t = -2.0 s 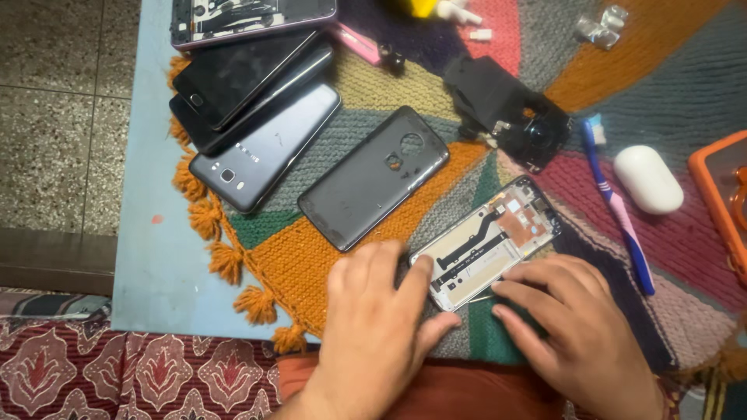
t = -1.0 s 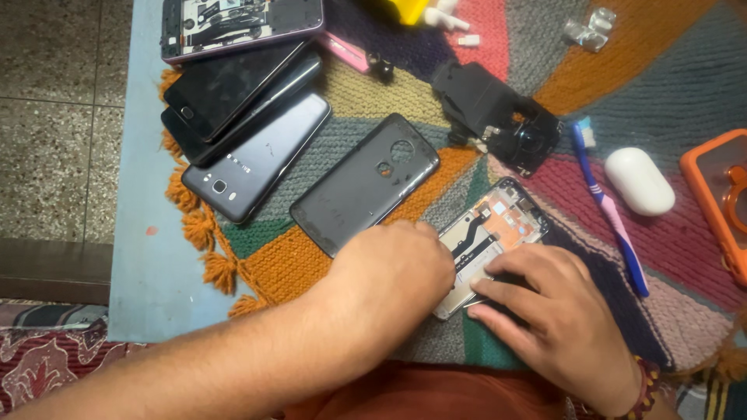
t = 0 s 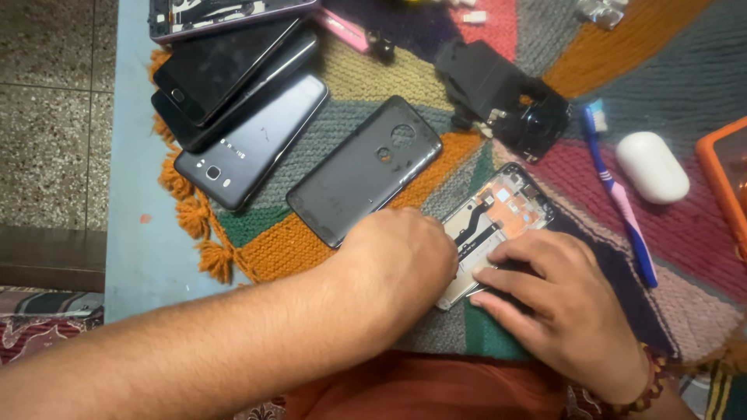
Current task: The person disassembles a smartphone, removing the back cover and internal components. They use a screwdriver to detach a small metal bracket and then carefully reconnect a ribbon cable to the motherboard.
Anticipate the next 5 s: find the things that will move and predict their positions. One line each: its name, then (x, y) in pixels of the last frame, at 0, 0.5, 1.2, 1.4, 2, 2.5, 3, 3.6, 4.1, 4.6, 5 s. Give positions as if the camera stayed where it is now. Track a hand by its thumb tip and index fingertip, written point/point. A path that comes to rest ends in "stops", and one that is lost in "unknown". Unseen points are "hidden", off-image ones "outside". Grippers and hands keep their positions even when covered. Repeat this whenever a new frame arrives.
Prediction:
opened smartphone frame: (488, 234) (488, 233) (454, 250) (457, 248) (419, 255) (420, 255) (417, 248) stops
red screwdriver: (548, 236) (548, 236) (548, 236) (548, 236) (600, 236) (600, 287) (596, 298) (580, 297) (548, 293) (558, 280) (569, 275)
left hand: (402, 284)/(413, 266) (412, 282)/(423, 260) (437, 336)/(435, 327) (454, 332)/(456, 320) (468, 338)/(477, 243) (468, 323)/(477, 270) (458, 317)/(466, 292) (461, 318)/(470, 292) stops
right hand: (482, 305)/(485, 274) (484, 304)/(484, 274) (509, 281)/(530, 222) (566, 250)/(563, 204) (605, 246)/(609, 216) (613, 318)/(612, 287) (599, 318)/(602, 295) (562, 308)/(573, 291) (547, 324)/(536, 283) (588, 317)/(576, 293) (569, 304)/(560, 275)

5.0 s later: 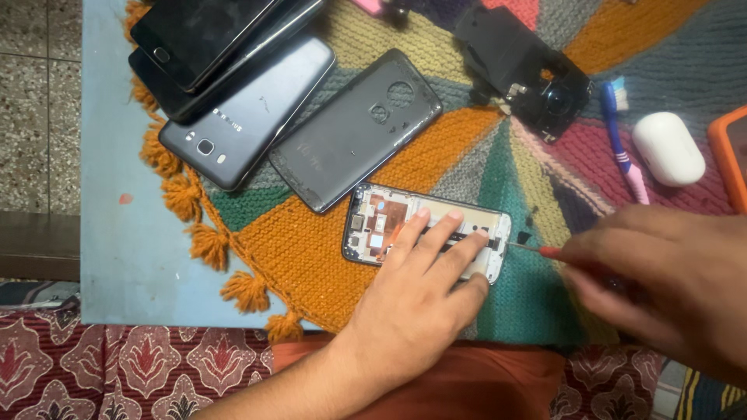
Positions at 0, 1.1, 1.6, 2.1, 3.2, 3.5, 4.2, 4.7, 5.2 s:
opened smartphone frame: (426, 232) (419, 237) (420, 240) (415, 253) (428, 308) (416, 325) (454, 352) (454, 354) (446, 348)
red screwdriver: (578, 259) (573, 244) (559, 213) (583, 219) stops
small white bracket: (501, 246) (493, 255) (492, 255) (492, 247) (487, 264) (475, 270) stops
left hand: (472, 304)/(479, 278) (457, 303)/(472, 278) (396, 288)/(397, 211) (403, 303)/(419, 206) (463, 405)/(366, 271) (475, 361)/(428, 236) (503, 372)/(482, 299) (504, 372)/(477, 300) (499, 366)/(460, 291)
right hand: (571, 287)/(561, 259) (604, 266)/(587, 241) (558, 234)/(568, 206) (482, 283)/(507, 244) (479, 282)/(467, 251) (472, 303)/(452, 267) (476, 300)/(457, 279) (477, 300)/(456, 278) (476, 295)/(458, 267)

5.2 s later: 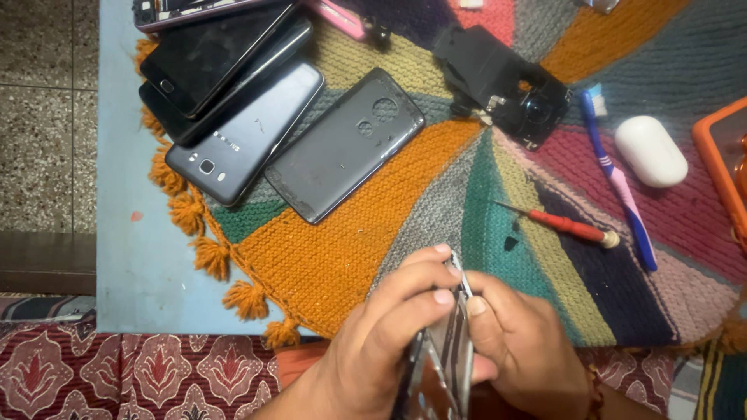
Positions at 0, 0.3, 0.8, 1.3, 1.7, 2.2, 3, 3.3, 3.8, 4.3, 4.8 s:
opened smartphone frame: (441, 352) (399, 322) (372, 265) (391, 257) (400, 246) (387, 233) (388, 224) (392, 217) (409, 215) stops
small white bracket: (462, 278) (461, 272) (467, 298) (456, 327) (440, 323) (468, 312) (456, 282) (464, 292) (476, 289) (488, 284) (490, 240)
small dark circuit board: hidden hidden hidden hidden hidden (470, 305) (464, 277) (472, 286) (484, 284) (496, 278) (498, 239)
left hand: (491, 368)/(444, 294) (474, 349)/(392, 227) (422, 345)/(377, 197) (410, 325)/(410, 210) (414, 311)/(442, 242) (398, 287)/(425, 224) (381, 262)/(428, 216) (379, 251)/(426, 207) (395, 242)/(428, 222) (405, 252)/(380, 184) (390, 292)/(369, 235)
right hand: (472, 301)/(455, 274) (485, 296)/(452, 274) (487, 322)/(487, 261) (471, 320)/(468, 287) (460, 321)/(459, 288) (472, 302)/(486, 283) (488, 284)/(491, 264) (504, 284)/(496, 272) (518, 282)/(514, 268) (531, 278)/(527, 263) (528, 248)/(529, 233)

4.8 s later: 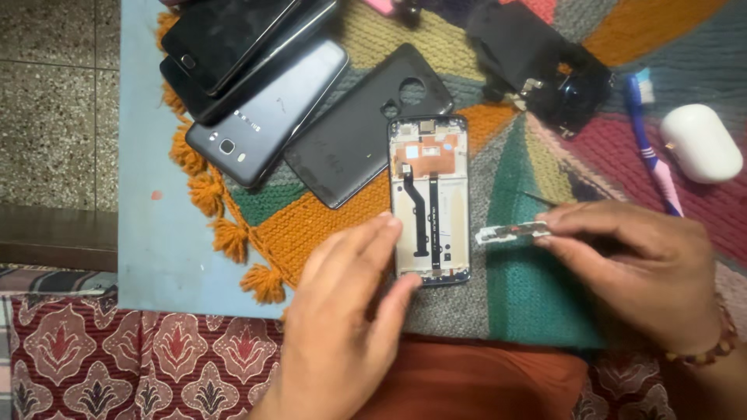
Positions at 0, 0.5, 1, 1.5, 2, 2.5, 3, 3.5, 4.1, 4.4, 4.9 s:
opened smartphone frame: (430, 201) (469, 185) stops
small white bracket: (512, 233) (502, 257) (487, 281) (487, 292) (488, 292) (486, 296) (484, 296) (489, 294) (479, 289) (469, 282) (447, 263)
small dark circuit board: (522, 232) (512, 254) (497, 279) (492, 289) (493, 289) (492, 293) (491, 294) (501, 294) (492, 291) (479, 285) (458, 265)
left hand: (409, 282)/(390, 223) (486, 297)/(461, 234) (468, 303)/(461, 251) (487, 313)/(479, 276) (487, 309)/(483, 272) (484, 312)/(486, 274) (482, 314)/(483, 275) (466, 315)/(458, 268) (463, 309)/(451, 255) (462, 306)/(453, 251) (436, 275)/(431, 230)
right hand: (553, 243)/(555, 227) (539, 272)/(545, 250) (512, 295)/(533, 268) (506, 301)/(505, 268) (501, 299)/(511, 272) (501, 295)/(514, 273) (497, 298)/(514, 277) (507, 310)/(549, 266) (520, 303)/(523, 291) (504, 305)/(513, 283) (577, 283)/(574, 251)

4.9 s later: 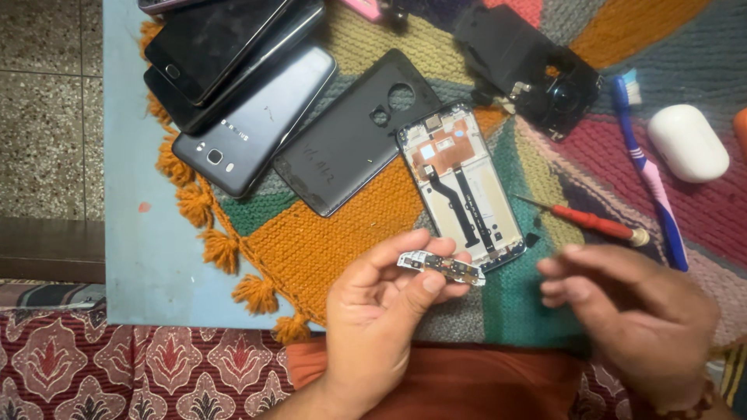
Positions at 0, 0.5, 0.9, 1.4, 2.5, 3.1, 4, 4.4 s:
red screwdriver: (586, 219) (583, 220) (602, 241) (536, 336) (510, 346) (517, 348) (516, 340) (520, 338)
small white bracket: (441, 267) (434, 264) (409, 251) (418, 275) (424, 278) (435, 283) (444, 298) (447, 304)
small dark circuit board: (452, 270) (441, 266) (430, 275) (414, 288) (422, 293) hidden hidden hidden
left hand: (430, 279)/(424, 234) (426, 270)/(419, 215) (400, 242)/(417, 185) (345, 238)/(462, 232) (367, 282)/(453, 241) (459, 333)/(450, 246) (514, 373)/(447, 273) (522, 394)/(452, 258)
right hand: (570, 283)/(566, 252) (592, 236)/(610, 203) (616, 257)/(608, 235) (545, 357)/(531, 313) (515, 366)/(514, 328) (538, 373)/(534, 358) (550, 381)/(515, 344) (551, 354)/(543, 337)

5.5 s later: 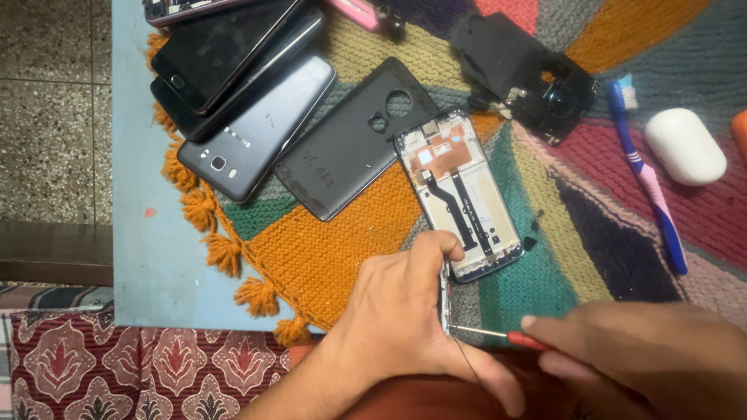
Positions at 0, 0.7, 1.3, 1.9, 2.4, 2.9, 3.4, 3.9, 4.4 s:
red screwdriver: (532, 342) (541, 336) (541, 334) (530, 322) (551, 284) (589, 239) stops
small white bracket: (445, 299) (445, 294) (446, 290) (447, 285) (445, 283) (448, 283) (443, 280) (438, 277) (424, 262)
small dark circuit board: (448, 309) (449, 304) (449, 300) (450, 296) (449, 292) (456, 285) (462, 280) (489, 276) (502, 273)
left hand: (510, 401)/(448, 255) (513, 397)/(448, 251) (515, 383)/(452, 244) (515, 371)/(455, 234) (515, 353)/(456, 227) (515, 329)/(459, 226) (496, 315)/(468, 231) (507, 351)/(450, 222) (475, 306)/(441, 210)
right hand: (561, 372)/(530, 332) (559, 372)/(536, 320) (547, 368)/(526, 316) (558, 354)/(538, 326) (570, 312)/(557, 285) (539, 280)/(540, 260) (476, 291)/(467, 274) (502, 280)/(494, 277) (520, 275)/(512, 271)

